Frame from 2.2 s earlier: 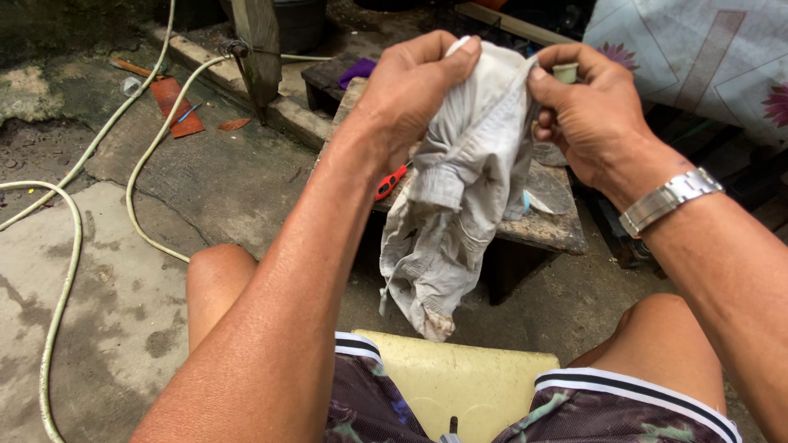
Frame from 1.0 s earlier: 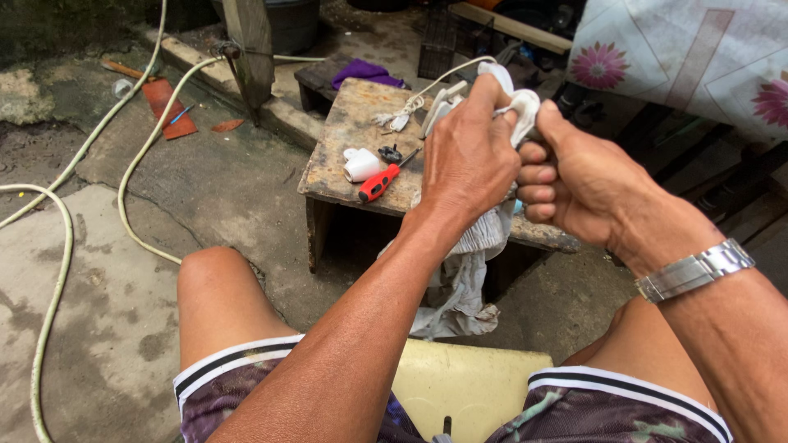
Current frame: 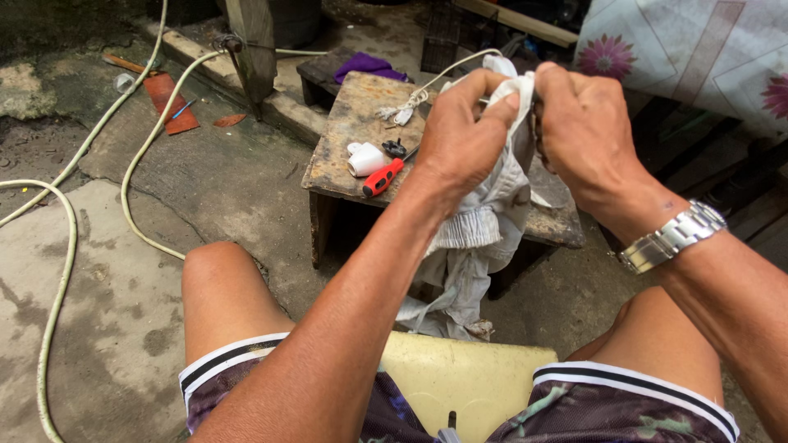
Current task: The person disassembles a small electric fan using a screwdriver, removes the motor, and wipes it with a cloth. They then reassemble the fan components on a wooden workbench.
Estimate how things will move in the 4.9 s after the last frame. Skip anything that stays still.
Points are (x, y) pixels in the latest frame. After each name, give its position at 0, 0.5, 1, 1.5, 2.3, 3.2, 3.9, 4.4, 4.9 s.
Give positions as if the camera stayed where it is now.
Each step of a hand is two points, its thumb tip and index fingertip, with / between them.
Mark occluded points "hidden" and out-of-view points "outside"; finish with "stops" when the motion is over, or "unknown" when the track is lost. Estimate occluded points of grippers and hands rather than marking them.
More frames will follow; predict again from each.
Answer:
stained white cloth: (480, 215) (467, 216) (456, 203) (456, 221) (448, 206) (453, 211) (460, 227) (468, 230) (443, 218)
pale green plastic gear shaft: hidden hidden (541, 102) (534, 80) (517, 81) (499, 103) hidden hidden (530, 114)
left hand: (514, 96)/(521, 96) (499, 75)/(511, 85) (434, 86)/(451, 78) (503, 94)/(502, 84) (488, 92)/(488, 65) (448, 91)/(461, 75) (498, 114)/(502, 113) (508, 110)/(492, 113) (465, 98)/(462, 93)
right hand: (546, 72)/(548, 126) (534, 70)/(519, 116) (522, 104)/(521, 116) (516, 82)/(520, 92) (528, 90)/(512, 93) (517, 120)/(511, 112) (520, 113)/(515, 107) (529, 109)/(531, 118) (545, 127)/(552, 112)

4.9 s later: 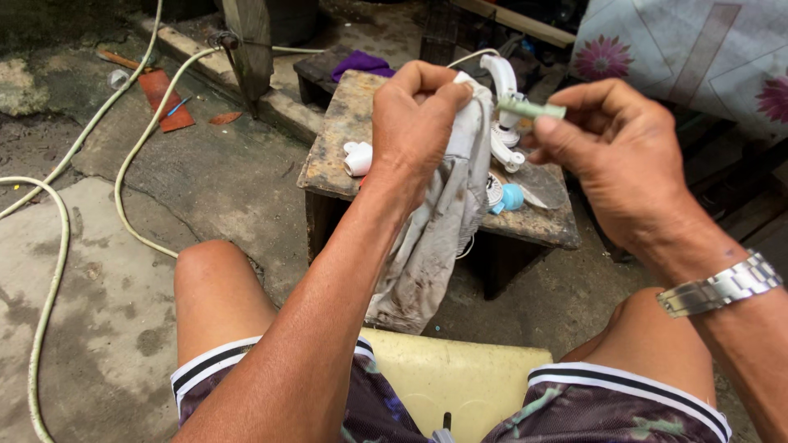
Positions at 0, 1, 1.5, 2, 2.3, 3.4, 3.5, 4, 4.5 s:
stained white cloth: (443, 215) (446, 219) (468, 232) (455, 219) (444, 226) (449, 223) (446, 223) (451, 229) (453, 236)
pale green plastic gear shaft: (529, 110) (504, 133) (517, 108) (498, 115) (497, 125) (508, 124) (501, 123) (518, 117) (524, 105)
left hand: (464, 94)/(462, 88) (472, 99)/(478, 101) (502, 90)/(497, 80) (483, 89)/(474, 79) (485, 108)/(471, 90) (491, 95)/(478, 98) (483, 89)/(472, 90) (503, 96)/(507, 96) (474, 108)/(490, 119)
right hand: (545, 123)/(552, 107) (520, 143)/(523, 126) (521, 123)/(524, 124) (509, 111)/(501, 126) (502, 112)/(499, 128) (495, 138)/(520, 131) (493, 144)/(518, 135) (504, 127)/(517, 117) (555, 74)/(532, 90)

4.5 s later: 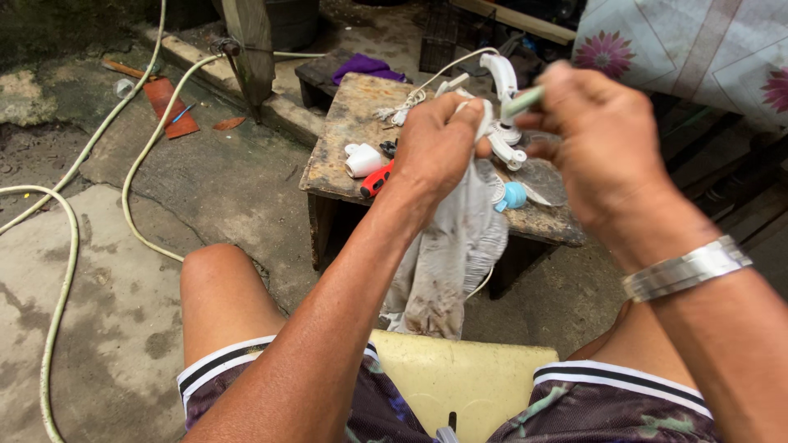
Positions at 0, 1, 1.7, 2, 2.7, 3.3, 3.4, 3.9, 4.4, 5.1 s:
stained white cloth: (453, 234) (462, 237) (447, 213) (454, 207) (480, 229) (477, 223) (477, 223) (469, 235) (471, 230) (476, 230)
pale green plastic gear shaft: (523, 101) hidden (563, 97) (574, 100) hidden hidden hidden hidden hidden (529, 128)
left hand: (473, 105)/(490, 116) (499, 108)/(492, 116) (469, 76)/(480, 78) (471, 67)/(486, 61) (543, 102)/(553, 62) (522, 100)/(500, 103) (520, 104)/(503, 112) (506, 116)/(500, 131) (503, 118)/(497, 137) (510, 98)/(504, 120)
right hand: (555, 69)/(532, 85) (510, 134)/(507, 142) (570, 105)/(549, 96) (577, 101)/(560, 99) (556, 108)/(545, 127) (532, 111)/(520, 138) (532, 112)/(521, 138) (520, 139)/(515, 158) (518, 141)/(518, 159) (547, 110)/(535, 166)

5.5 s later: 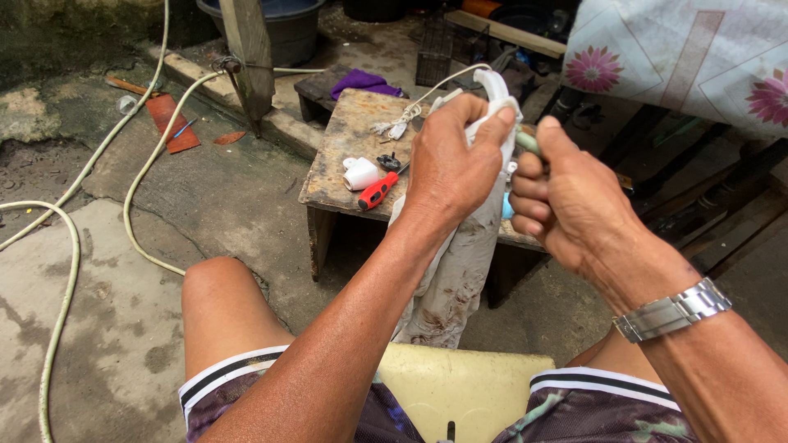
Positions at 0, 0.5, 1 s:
pale green plastic gear shaft: (528, 141) (529, 139) (551, 126)
left hand: (505, 108)/(498, 123) (490, 115)/(491, 141) (501, 114)/(497, 127)
right hand: (550, 122)/(539, 176) (512, 148)/(522, 146) (553, 111)/(526, 136)

